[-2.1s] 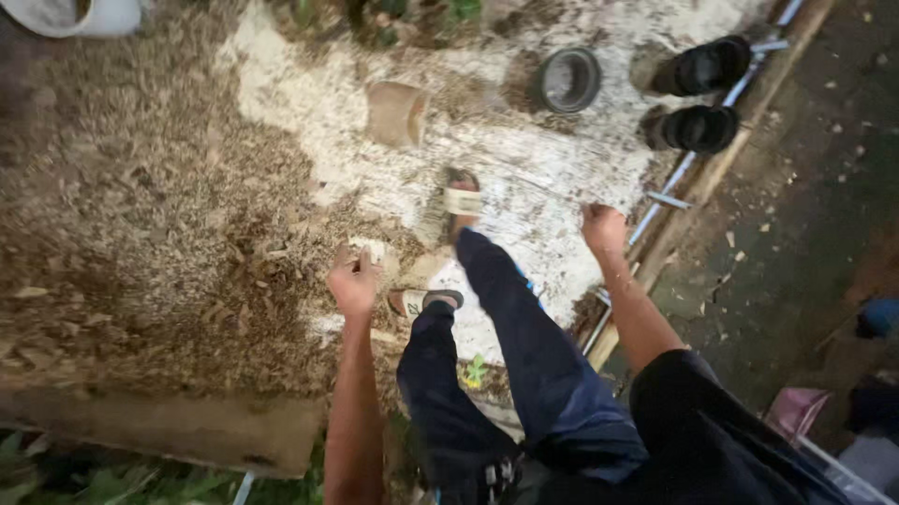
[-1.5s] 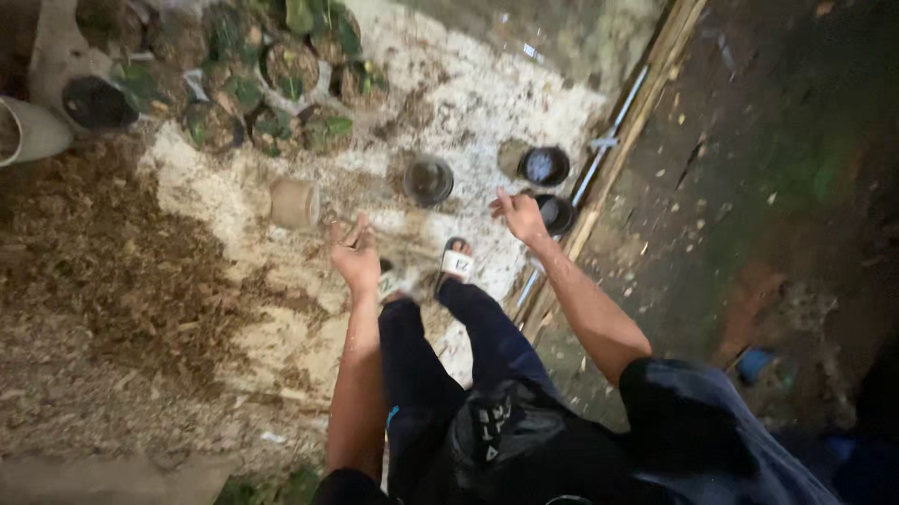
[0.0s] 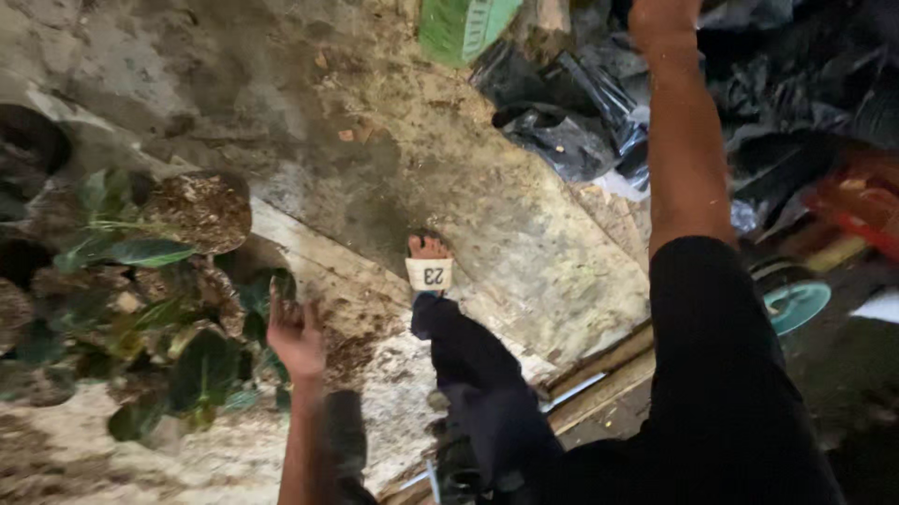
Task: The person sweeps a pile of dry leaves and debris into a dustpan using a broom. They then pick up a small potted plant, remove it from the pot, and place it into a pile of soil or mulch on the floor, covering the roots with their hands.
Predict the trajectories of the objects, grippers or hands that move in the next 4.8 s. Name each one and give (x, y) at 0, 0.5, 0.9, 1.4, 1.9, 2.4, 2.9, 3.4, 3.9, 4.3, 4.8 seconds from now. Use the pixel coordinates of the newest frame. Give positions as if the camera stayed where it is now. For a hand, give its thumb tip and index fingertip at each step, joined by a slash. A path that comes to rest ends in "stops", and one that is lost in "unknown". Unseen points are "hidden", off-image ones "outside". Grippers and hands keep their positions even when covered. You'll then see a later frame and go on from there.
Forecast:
green broom with white handle: hidden (566, 175) outside outside outside outside outside outside outside outside outside
left hand: (308, 303)/(278, 283) (269, 451)/(231, 443) outside outside outside outside outside outside outside outside outside

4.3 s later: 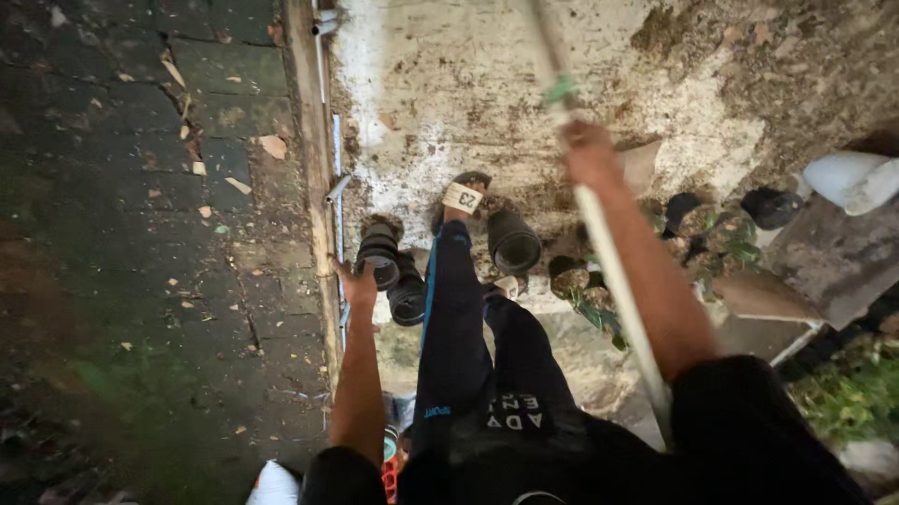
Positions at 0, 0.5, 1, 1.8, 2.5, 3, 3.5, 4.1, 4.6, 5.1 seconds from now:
dirty plastic scoop dustpan: (636, 166) (636, 166) (636, 166) (636, 166) hidden hidden (635, 134) (787, 4) outside outside
green broom with white handle: (576, 129) (584, 89) (610, 108) (860, 101) (648, 107) (538, 206) (525, 227) (613, 150) (688, 143) (691, 173)
left hand: (370, 257)/(323, 249) (372, 258)/(326, 248) (407, 175)/(376, 158) outside outside (648, 128)/(670, 136) (623, 129)/(628, 131) outside outside outside
right hand: (556, 126)/(561, 115) (547, 94)/(548, 97) (607, 123)/(611, 125) (723, 128)/(699, 141) (657, 100)/(639, 99) (547, 202)/(525, 199) (536, 212)/(521, 219) (630, 141)/(604, 149) (701, 140)/(679, 154) (700, 166)/(683, 179)

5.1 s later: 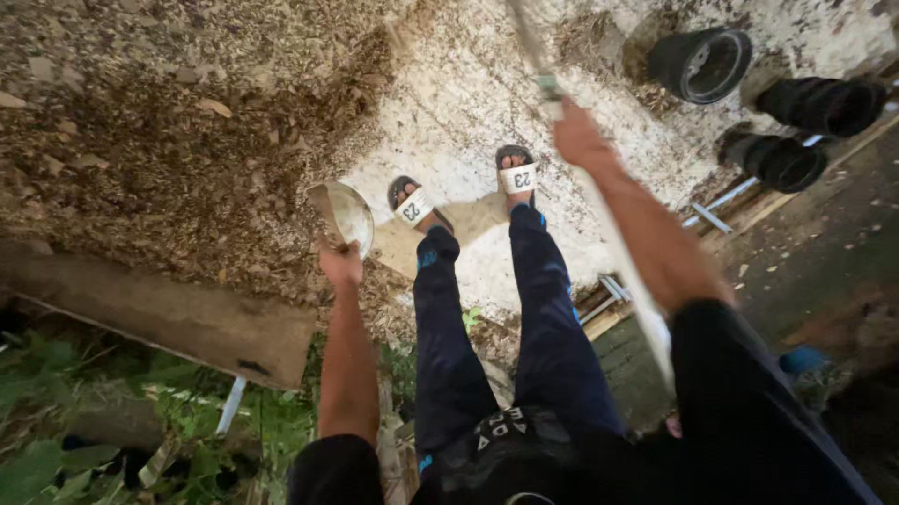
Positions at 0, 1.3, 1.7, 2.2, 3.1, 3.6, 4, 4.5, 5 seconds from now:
dirty plastic scoop dustpan: (341, 217) (334, 252) (337, 247) (349, 220) (350, 209) (419, 221) (419, 237) (377, 224) (376, 244)
green broom with white handle: (562, 119) (429, 37) (457, 33) (541, 184) (548, 274) (696, 336) (555, 310) (520, 269) (661, 355)
left hand: (354, 242)/(315, 230) (341, 270)/(302, 261) (344, 269)/(312, 257) (351, 254)/(308, 237) (385, 240)/(350, 219) (469, 281)/(439, 259) (471, 291)/(432, 274) (420, 294)/(384, 285) (417, 308)/(389, 298)
right hand: (558, 133)/(566, 106) (416, 19)/outside (437, 46)/(443, 25) (514, 214)/(521, 177) (506, 248)/(516, 216) (683, 347)/(688, 334) (562, 333)/(562, 318) (523, 291)/(533, 261) (650, 369)/(657, 344)

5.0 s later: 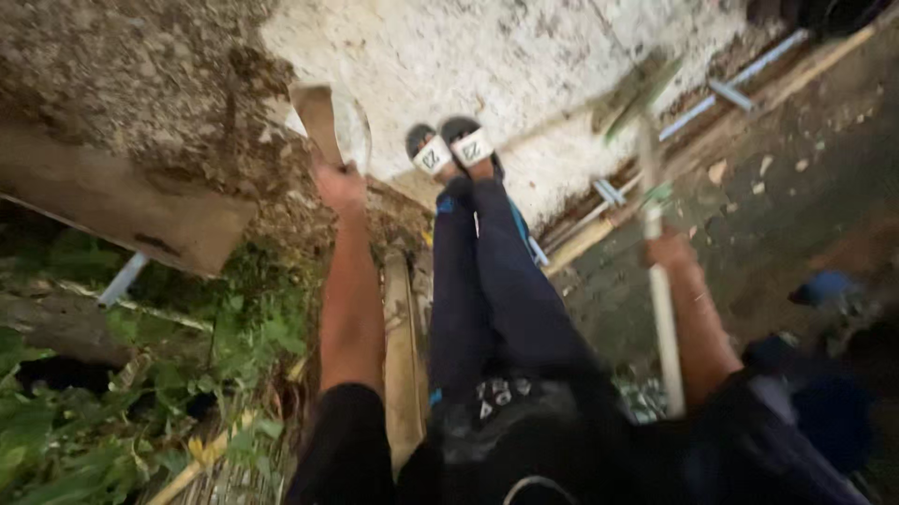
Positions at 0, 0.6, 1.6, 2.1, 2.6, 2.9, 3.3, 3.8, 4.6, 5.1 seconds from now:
dirty plastic scoop dustpan: (332, 123) (319, 91) outside outside outside outside outside outside outside (359, 14)
green broom with white handle: (653, 224) (663, 143) hidden hidden hidden hidden hidden hidden hidden hidden
left hand: (352, 165)/(315, 150) (389, 119)/(333, 110) outside outside outside unknown
right hand: (638, 241)/(649, 214) (665, 188)/(671, 149) outside unknown

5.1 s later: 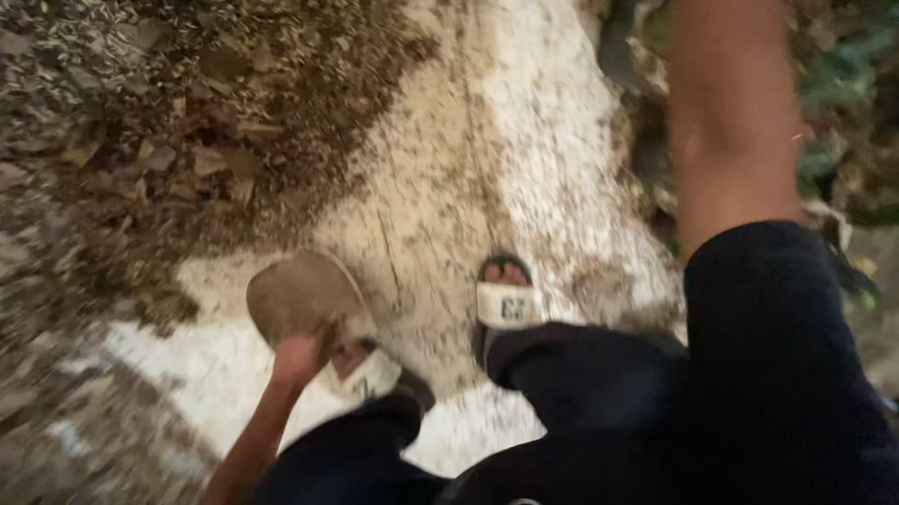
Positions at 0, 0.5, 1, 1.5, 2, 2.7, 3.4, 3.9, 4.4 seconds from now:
dirty plastic scoop dustpan: (306, 299) (194, 401) stops
round black pot: hidden outside (431, 168) (440, 172) (457, 173) (443, 154) (372, 203) stops
blue-grey plastic pot: hidden outside (429, 163) (439, 168) (453, 191) (563, 154) (521, 155) stops
small green seedling: hidden hidden (434, 157) (439, 160) (467, 200) (499, 149) (532, 96) stops
handful of leaf mulch: hidden hidden hidden hidden hidden hidden (280, 159) (271, 140) (313, 188)
left hand: (332, 351)/(328, 323) (259, 393)/(232, 376) (440, 230)/(374, 170) (434, 209)/(381, 151) (444, 201)/(416, 166) (405, 176)/(366, 143) (229, 224)/(190, 246) (178, 137)/(216, 146) (261, 218)/(210, 200)

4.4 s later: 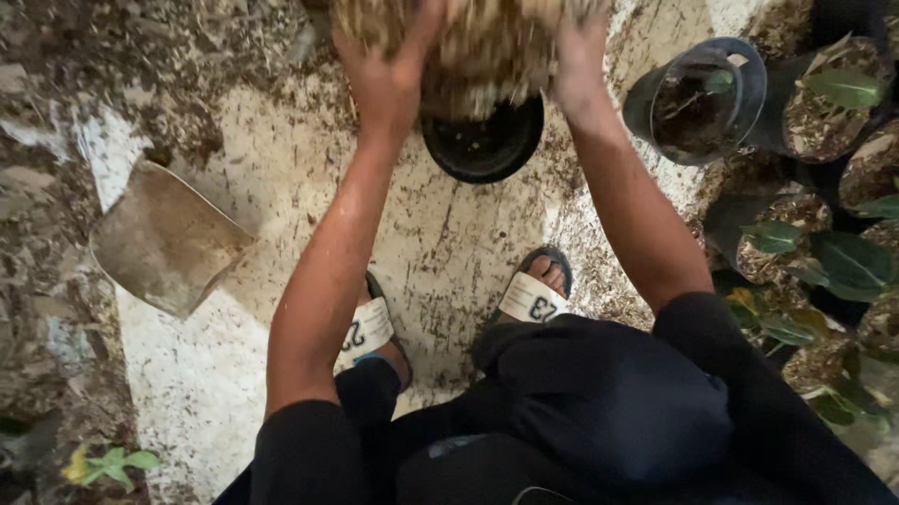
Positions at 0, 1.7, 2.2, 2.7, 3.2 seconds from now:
small green seedling: (711, 84) hidden hidden (723, 136) (506, 93)
handful of leaf mulch: (480, 42) (496, 91) (499, 121) (497, 98) (497, 153)
left hand: (423, 31)/outside (475, 126)/(498, 86) (464, 83)/(480, 66) (478, 151)/(484, 144) (500, 119)/(489, 84)
right hand: (546, 28)/outside (631, 161)/(637, 160) unknown

